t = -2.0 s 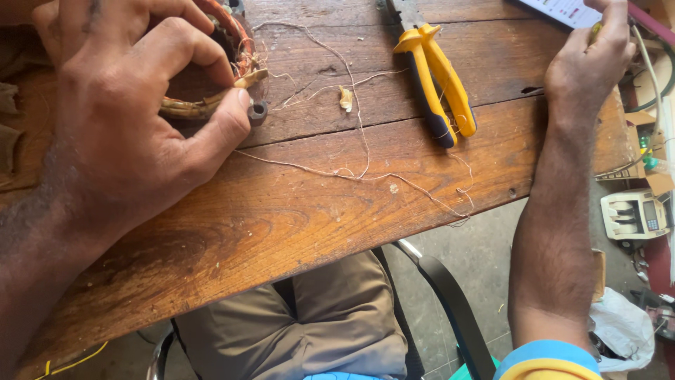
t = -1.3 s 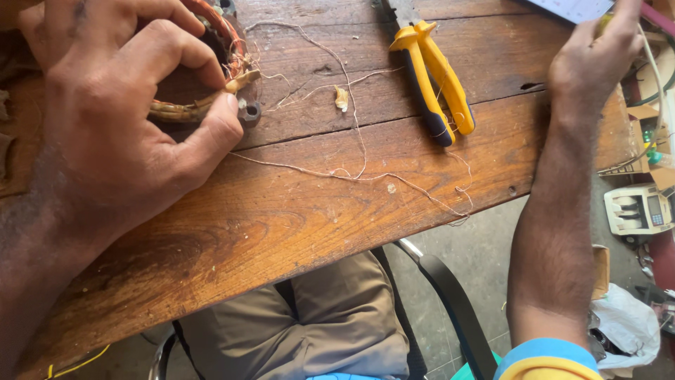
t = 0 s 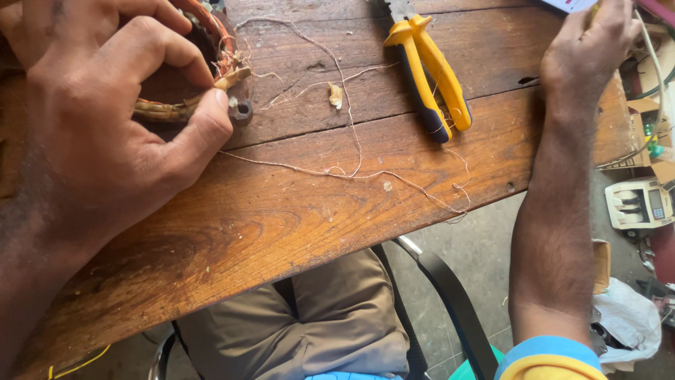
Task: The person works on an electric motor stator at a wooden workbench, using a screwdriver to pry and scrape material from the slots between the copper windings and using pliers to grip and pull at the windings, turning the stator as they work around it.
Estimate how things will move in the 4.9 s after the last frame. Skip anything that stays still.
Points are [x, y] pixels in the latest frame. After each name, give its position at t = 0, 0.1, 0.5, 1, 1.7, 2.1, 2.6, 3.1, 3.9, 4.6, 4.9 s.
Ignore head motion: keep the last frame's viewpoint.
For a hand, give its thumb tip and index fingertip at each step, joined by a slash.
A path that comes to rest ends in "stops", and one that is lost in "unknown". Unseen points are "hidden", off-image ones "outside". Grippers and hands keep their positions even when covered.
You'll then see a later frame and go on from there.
yellow screwdriver: [594, 13] [585, 10] [590, 8] [597, 6] outside [580, 62] [588, 52] [589, 53] [586, 64] outside outside
left hand: [217, 96]/[188, 85] [213, 97]/[186, 84] [210, 95]/[184, 87] [207, 88]/[182, 83] [210, 110]/[197, 80] [206, 114]/[204, 88] [195, 97]/[198, 78] [184, 94]/[197, 80] [177, 86]/[188, 75] [202, 132]/[200, 83] [215, 131]/[197, 84]
right hand: [586, 14]/outside [581, 16]/outside [568, 20]/outside [592, 8]/outside outside outside/[640, 4] outside/[631, 18] [671, 27]/[627, 33] outside/[633, 35] outside outside

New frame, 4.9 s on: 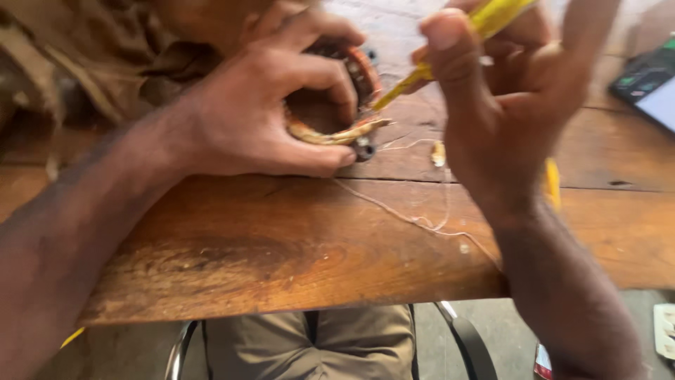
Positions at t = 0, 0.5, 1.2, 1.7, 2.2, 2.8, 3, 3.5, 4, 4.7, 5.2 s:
yellow screwdriver: [464, 40] [442, 68] [440, 76] [433, 75] [443, 73] [440, 80] [440, 80] [422, 101] [425, 94] [431, 86] [441, 67]
left hand: [339, 167]/[337, 124] [343, 166]/[330, 125] [347, 166]/[331, 126] [355, 159]/[331, 125] [358, 149]/[333, 119] [355, 158]/[332, 123] [351, 153]/[331, 121] [349, 146]/[324, 126] [345, 146]/[334, 122] [346, 134]/[338, 112] [336, 142]/[351, 133]
right hand: [454, 48]/outside [452, 67]/[478, 22] [455, 68]/[483, 8] [436, 49]/[461, 25] [439, 51]/[477, 38] [436, 56]/[464, 54] [435, 53]/[465, 50] [426, 75]/[428, 72] [434, 70]/[421, 71] [449, 59]/[430, 57] [465, 44]/[447, 50]

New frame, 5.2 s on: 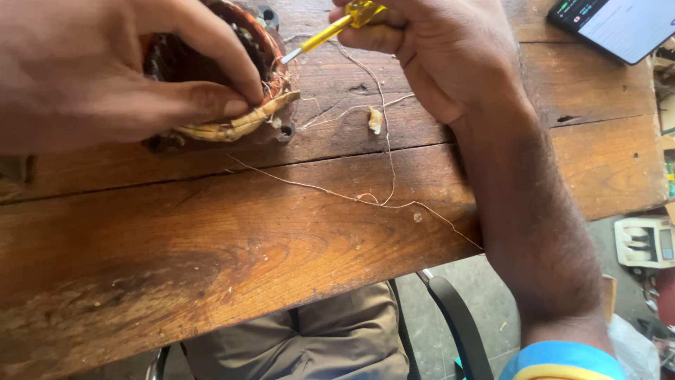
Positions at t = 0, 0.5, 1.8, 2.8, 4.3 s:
motor stator with copper windings: [216, 74] [224, 70] [221, 71] [238, 80] [216, 54]
yellow screwdriver: [361, 13] outside [341, 61] [410, 62] [351, 92]
left hand: [248, 121]/[267, 107] [249, 119]/[256, 97] [247, 147]/[233, 100] [266, 151]/[272, 122] [284, 145]/[273, 120]
right hand: outside outside [341, 36]/[363, 17] outside/[418, 32] [298, 163]/[293, 107]

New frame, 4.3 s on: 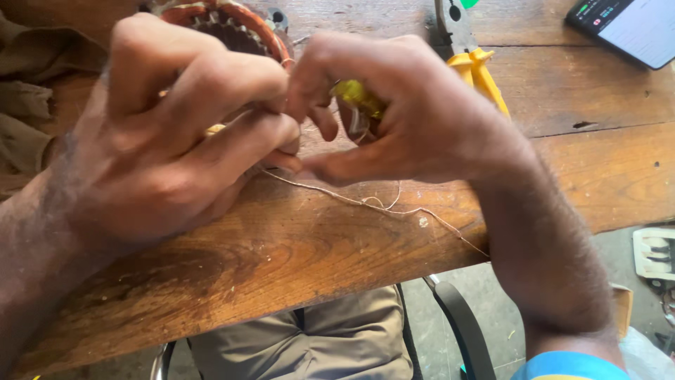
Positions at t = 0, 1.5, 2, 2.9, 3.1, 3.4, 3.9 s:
motor stator with copper windings: [224, 58] [229, 79] [228, 71] [228, 68] [228, 67] [227, 69] [227, 79]
yellow screwdriver: [356, 97] [364, 116] [403, 21] [359, 18] [358, 24] [356, 45] [341, 54]
left hand: [289, 149]/[279, 124] [261, 130]/[252, 103] [272, 128]/[268, 115] [264, 125]/[240, 104] [257, 125]/[237, 104] [259, 123]/[242, 106] [271, 126]/[245, 96]
right hand: [303, 167]/[299, 111] [301, 136]/[305, 123] outside outside outside outside/[366, 2] [369, 19]/[352, 15]

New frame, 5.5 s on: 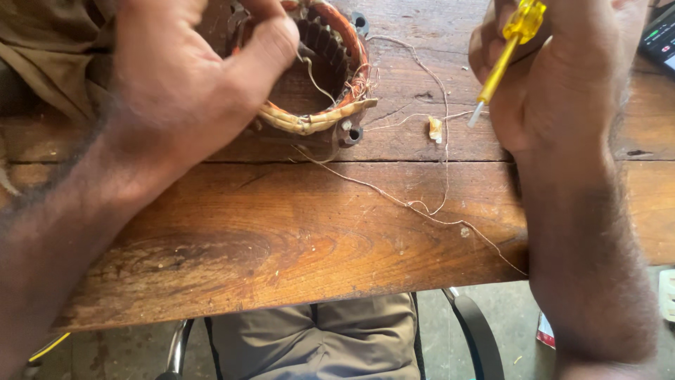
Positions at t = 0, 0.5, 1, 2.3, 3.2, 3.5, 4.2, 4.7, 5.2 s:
yellow screwdriver: [522, 23] [542, 4] outside [437, 69] [424, 64] [488, 98] [587, 137] [599, 139] [554, 150]
short piece of binding string: [312, 78] [229, 62] [140, 44] stops
left hand: [274, 42]/[265, 49] [93, 21]/[86, 33] [344, 110]/[316, 84] [327, 108]/[311, 88] [347, 124]/[330, 92] [355, 124]/[325, 94] [346, 121]/[320, 93] [353, 125]/[326, 91] [349, 128]/[315, 99]
right hand: outside/[535, 26] outside outside [371, 79]/[373, 55] [375, 78]/[383, 74] [503, 13]/[498, 13] [547, 164]/[536, 166] [547, 167]/[531, 172] [561, 156]/[537, 163]

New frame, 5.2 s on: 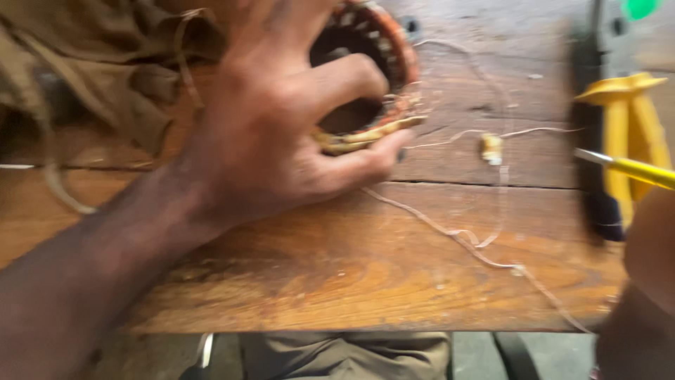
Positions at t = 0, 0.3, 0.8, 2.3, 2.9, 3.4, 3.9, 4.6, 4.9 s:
yellow screwdriver: [649, 174] outside [612, 81] [586, 91] [545, 113] [519, 167] [518, 61] [439, 49] [435, 61]
left hand: [392, 146]/[357, 113] [393, 145]/[363, 102] [393, 139]/[382, 84] [390, 129]/[378, 101] [395, 135]/[381, 105] [395, 131]/[373, 70] [400, 132]/[386, 26] [391, 145]/[378, 28] [389, 144]/[378, 30]
right hand: [659, 182]/[622, 187] outside outside outside/[568, 76] [527, 132]/[548, 86] [461, 93]/[444, 73] outside [447, 23]/[449, 3] [432, 45]/[444, 24]

